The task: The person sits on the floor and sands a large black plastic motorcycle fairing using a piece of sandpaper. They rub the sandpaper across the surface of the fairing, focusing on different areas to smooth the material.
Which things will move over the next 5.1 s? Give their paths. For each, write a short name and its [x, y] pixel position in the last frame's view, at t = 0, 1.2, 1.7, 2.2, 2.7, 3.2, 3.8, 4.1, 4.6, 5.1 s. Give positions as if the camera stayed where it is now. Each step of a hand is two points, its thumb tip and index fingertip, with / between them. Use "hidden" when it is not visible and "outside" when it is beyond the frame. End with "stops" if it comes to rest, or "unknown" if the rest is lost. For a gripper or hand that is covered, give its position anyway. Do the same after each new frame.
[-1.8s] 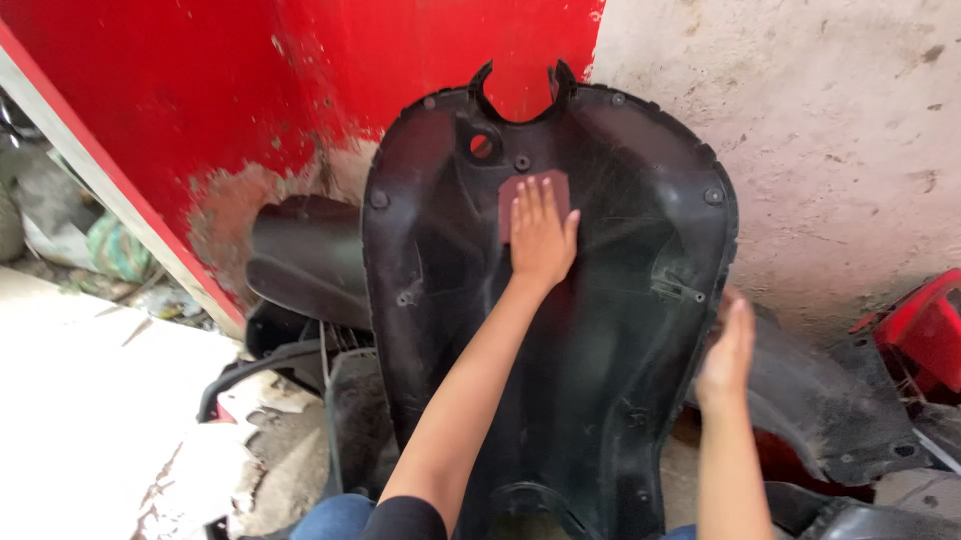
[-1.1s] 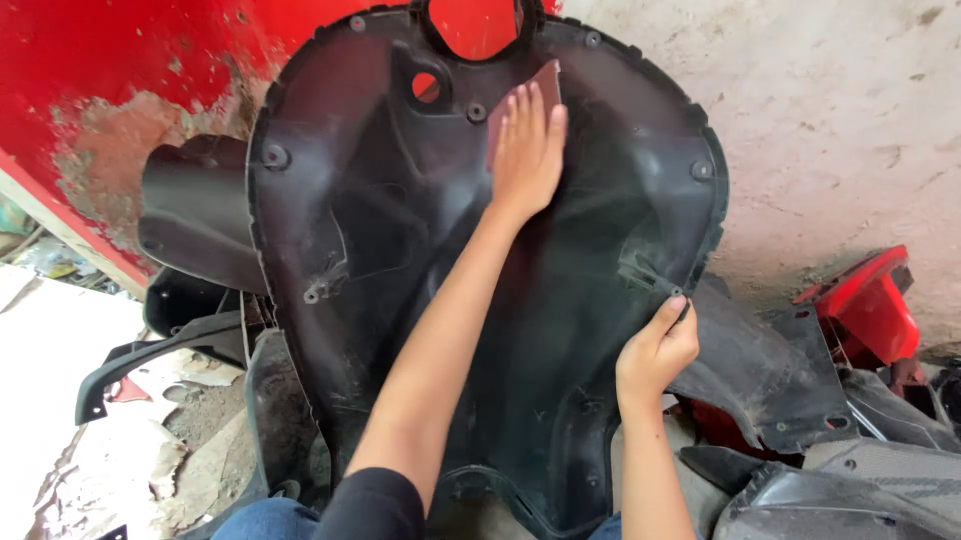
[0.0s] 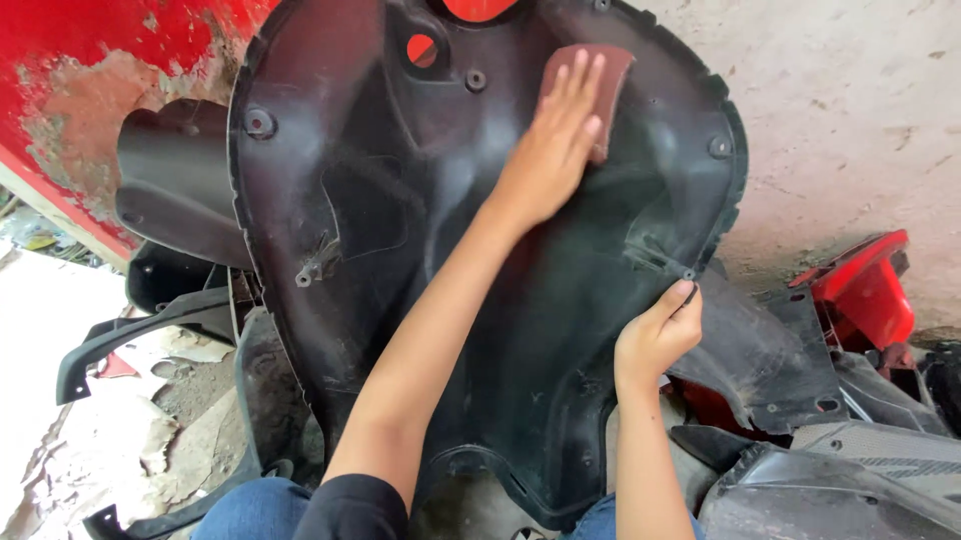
reddish-brown sandpaper: [584, 102] [638, 148] [552, 92] [537, 70] [587, 142] [664, 252] [676, 266] [666, 259] [634, 246] [650, 272]
left hand: [611, 138]/[615, 76] [634, 251]/[672, 193] [586, 109]/[573, 63] [579, 62]/[548, 32] [618, 183]/[601, 119] [677, 329]/[668, 248] [709, 389]/[709, 280] [698, 381]/[701, 272] [631, 302]/[638, 244] [670, 369]/[657, 265]
right hand: [685, 282]/[662, 291] [683, 283]/[659, 287] [686, 284]/[661, 292] [687, 281]/[662, 286] [688, 281]/[665, 289] [684, 283]/[659, 276] [680, 301]/[670, 272] [701, 293]/[669, 273] [679, 286]/[662, 274] [723, 305]/[679, 264]

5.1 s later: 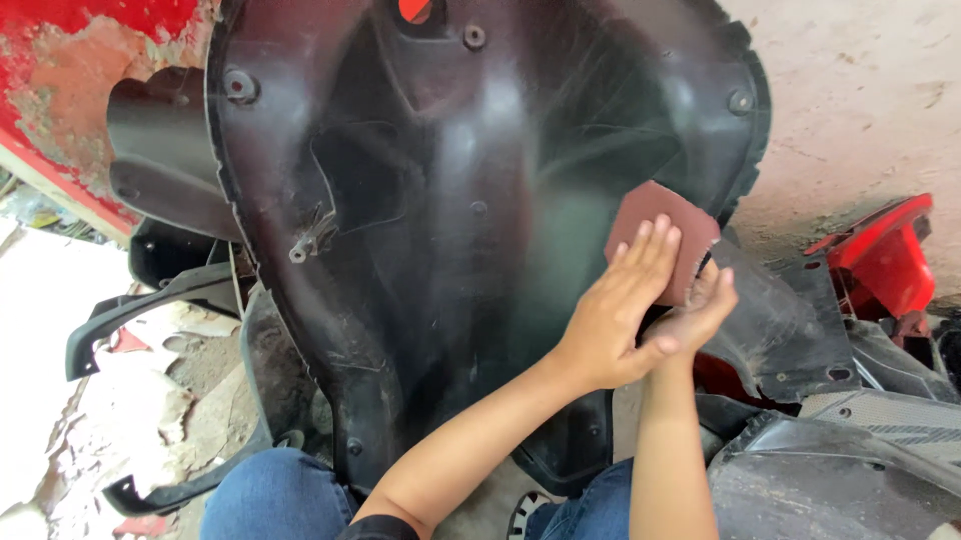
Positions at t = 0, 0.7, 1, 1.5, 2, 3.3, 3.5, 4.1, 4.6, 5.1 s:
reddish-brown sandpaper: [662, 240] [646, 294] [637, 289] [623, 260] [597, 204] [632, 157] [559, 110] [603, 73] [574, 46] [684, 118]
left hand: [682, 340]/[669, 233] [659, 381]/[664, 304] [653, 367]/[661, 307] [637, 307]/[643, 256] [620, 252]/[616, 197] [656, 229]/[643, 151] [584, 146]/[564, 95] [631, 131]/[594, 64] [619, 74]/[568, 20] [684, 220]/[687, 114]
right hand: [736, 274]/[690, 233] [744, 262]/[689, 234] [741, 263]/[690, 236] [738, 265]/[686, 235] [732, 261]/[681, 232] [732, 259]/[691, 228] [725, 259]/[692, 234] [723, 257]/[687, 233] [717, 257]/[689, 236] [725, 258]/[692, 230]

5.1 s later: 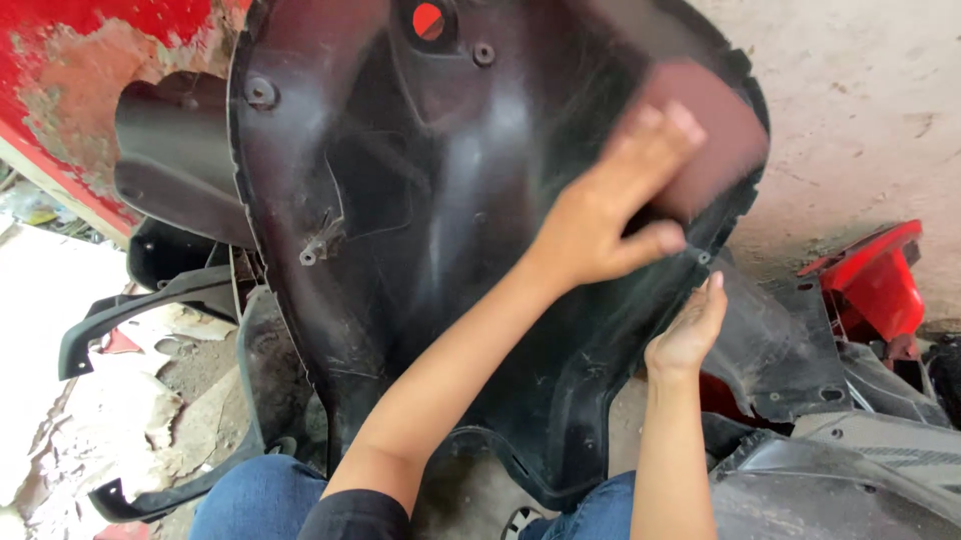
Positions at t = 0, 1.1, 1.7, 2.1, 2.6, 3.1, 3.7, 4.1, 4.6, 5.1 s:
reddish-brown sandpaper: [688, 138] [697, 245] [602, 270] [619, 286] [639, 285] [654, 283] [631, 312] [635, 311] [654, 290] [669, 279]
large black plastic fairing: [485, 219] [478, 216] [482, 214] [488, 216] [497, 216] [498, 213] [503, 214] [501, 214] [504, 212] [512, 197]
left hand: [687, 238]/[691, 134] [693, 359]/[693, 244] [613, 346]/[597, 270] [627, 339]/[654, 306] [662, 312]/[667, 281] [662, 315]/[685, 285] [633, 348]/[656, 325] [634, 351]/[660, 325] [652, 334]/[674, 310] [658, 322]/[700, 296]
right hand: [722, 275]/[690, 246] [720, 278]/[694, 240] [724, 275]/[688, 248] [732, 276]/[695, 247] [741, 283]/[702, 251] [750, 282]/[694, 254] [753, 279]/[697, 247] [746, 278]/[700, 250] [747, 277]/[701, 250] [721, 282]/[692, 262]

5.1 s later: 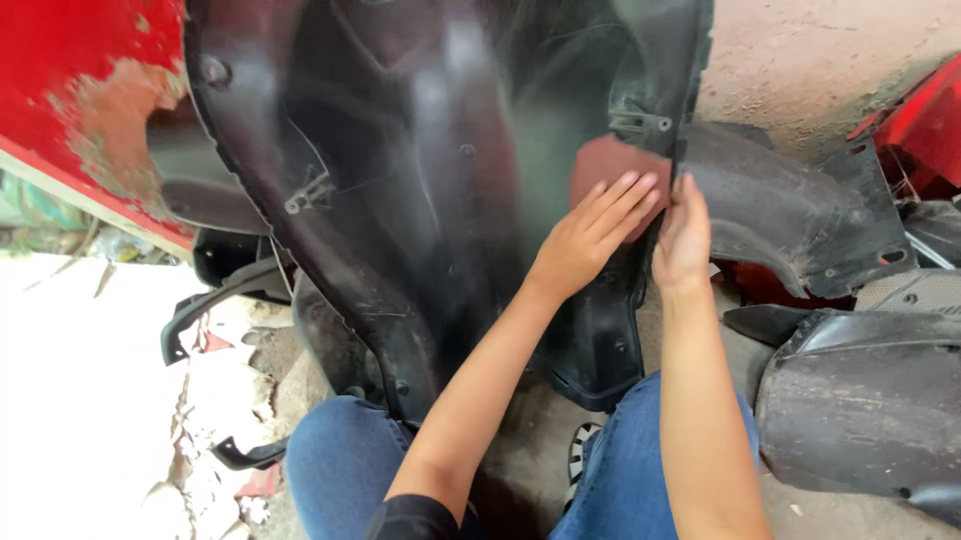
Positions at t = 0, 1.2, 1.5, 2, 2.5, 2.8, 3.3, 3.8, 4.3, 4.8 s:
reddish-brown sandpaper: [620, 186] [621, 178] [582, 267] [594, 236] [621, 169] [584, 261] [589, 238] [601, 210] [609, 165] [595, 209]
left hand: [622, 232]/[652, 194] [639, 208]/[647, 170] [598, 293]/[598, 262] [608, 262]/[611, 231] [644, 200]/[650, 161] [599, 286]/[603, 257] [605, 269]/[610, 238] [618, 240]/[628, 207] [629, 198]/[635, 163] [608, 238]/[617, 207]
right hand: [690, 177]/[659, 166] [693, 207]/[658, 203] [699, 208]/[661, 203] [704, 207]/[660, 203] [699, 208]/[658, 202] [700, 207]/[657, 202] [695, 207]/[653, 203] [692, 210]/[653, 206] stops

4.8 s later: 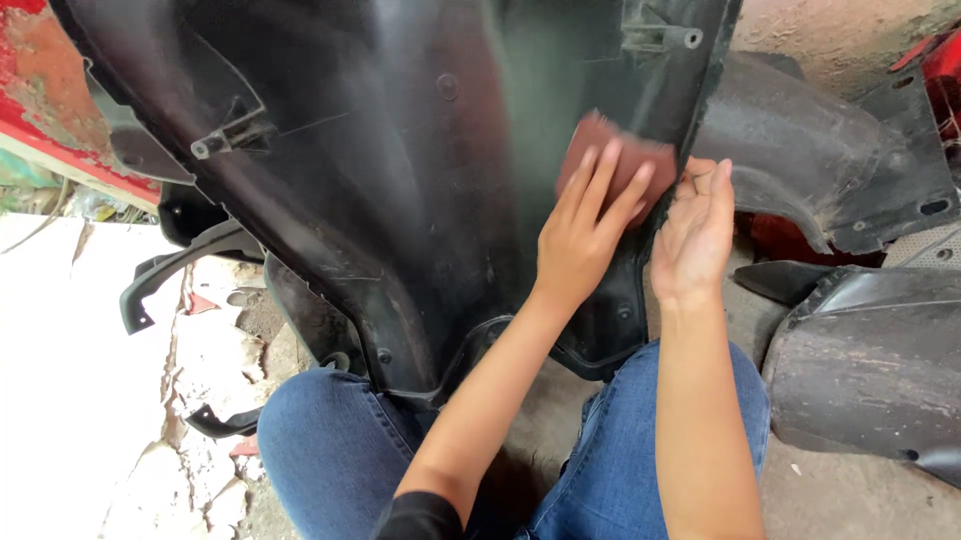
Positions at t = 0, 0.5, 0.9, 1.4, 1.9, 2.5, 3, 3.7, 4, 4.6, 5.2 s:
reddish-brown sandpaper: [616, 165] [589, 233] [607, 204] [621, 137] [605, 158] [573, 141] [509, 55] outside outside [571, 70] [536, 113]
left hand: [629, 200]/[644, 162] [607, 258]/[613, 226] [611, 245]/[635, 208] [647, 184]/[654, 139] [623, 205]/[628, 164] [589, 177]/[590, 127] [560, 96]/[542, 25] [552, 26]/outside [545, 23]/outside [625, 142]/[578, 36] [593, 175]/[553, 93]
right hand: [731, 167]/[681, 162] [730, 164]/[683, 159] [729, 166]/[684, 161] [730, 161]/[681, 156] [726, 162]/[677, 157] [721, 163]/[671, 158] [718, 162]/[670, 157] [706, 164]/[658, 161] [708, 166]/[662, 163] stops

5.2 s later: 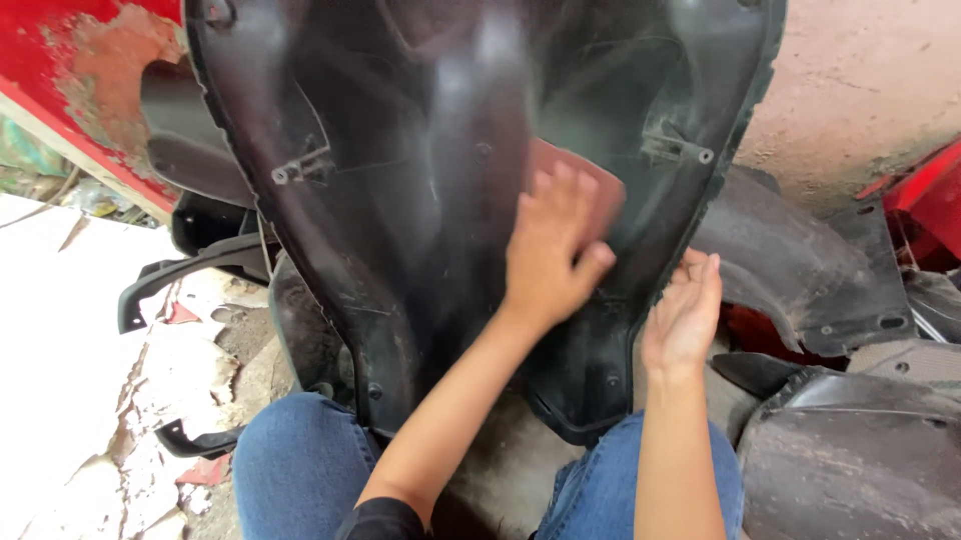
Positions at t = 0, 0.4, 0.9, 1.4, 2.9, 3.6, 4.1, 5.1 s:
reddish-brown sandpaper: [575, 192] [594, 223] [557, 233] [602, 271] [563, 301] [574, 331] [528, 314] [534, 331]
left hand: [618, 253]/[592, 178] [625, 287]/[594, 211] [603, 296]/[576, 226] [628, 333]/[596, 256] [583, 346]/[552, 284] [588, 383]/[570, 319] [555, 350]/[526, 295] [541, 351]/[531, 314]

